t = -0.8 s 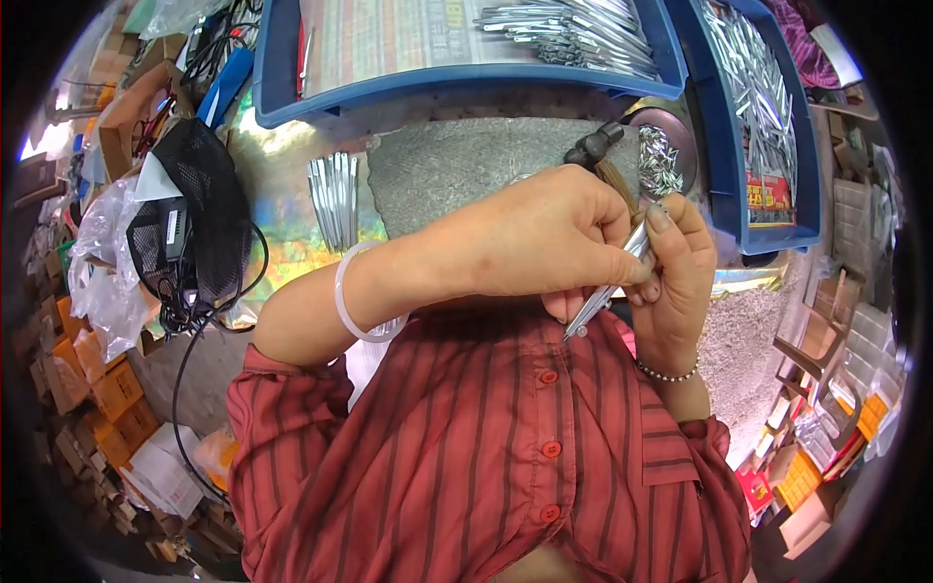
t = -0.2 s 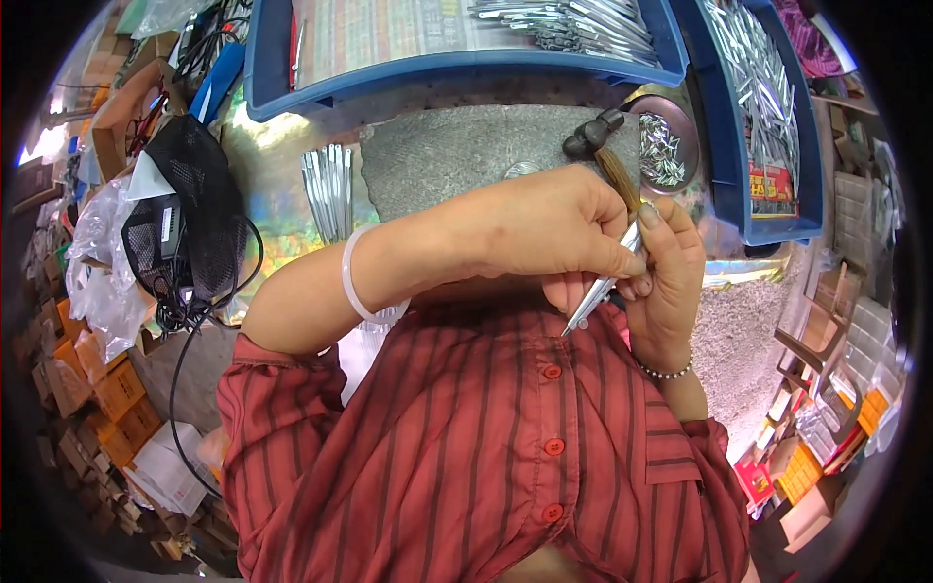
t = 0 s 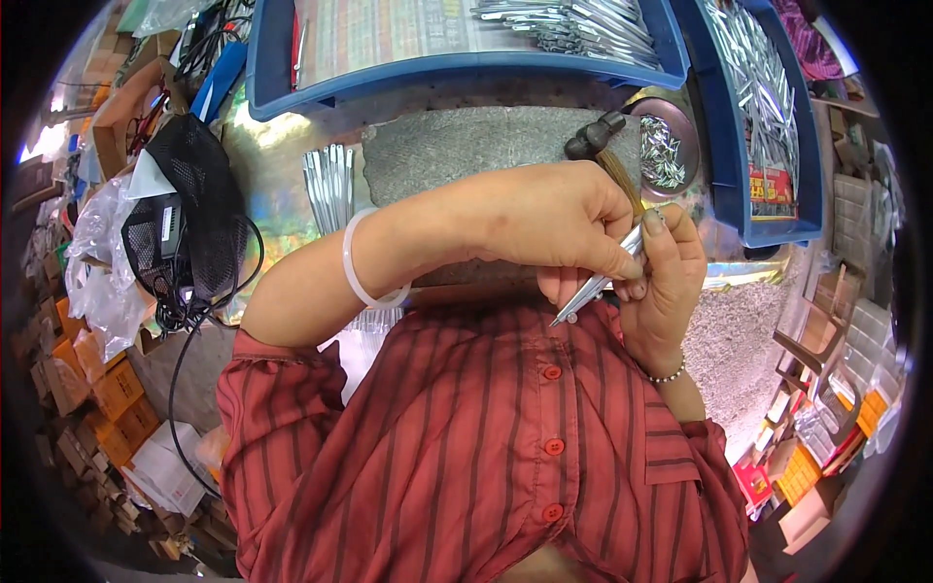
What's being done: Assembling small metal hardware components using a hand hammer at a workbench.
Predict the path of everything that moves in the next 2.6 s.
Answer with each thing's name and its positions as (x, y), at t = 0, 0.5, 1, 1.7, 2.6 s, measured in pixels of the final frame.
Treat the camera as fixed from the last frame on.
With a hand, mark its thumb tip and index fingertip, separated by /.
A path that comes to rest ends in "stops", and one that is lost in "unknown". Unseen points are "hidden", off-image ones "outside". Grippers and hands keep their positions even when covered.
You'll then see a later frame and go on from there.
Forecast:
silver metal tweezers: (599, 277) (603, 268) (577, 267) (503, 201) (523, 250)
slim metal tool: hidden hidden hidden (706, 190) (672, 179)
left hand: (639, 273)/(606, 277) (646, 269)/(612, 269) (618, 265)/(582, 269) (509, 204)/(503, 181) (520, 269)/(524, 247)
right hand: (655, 212)/(647, 228) (664, 208)/(655, 220) (634, 199)/(631, 215) (704, 197)/(716, 178) (522, 206)/(528, 198)

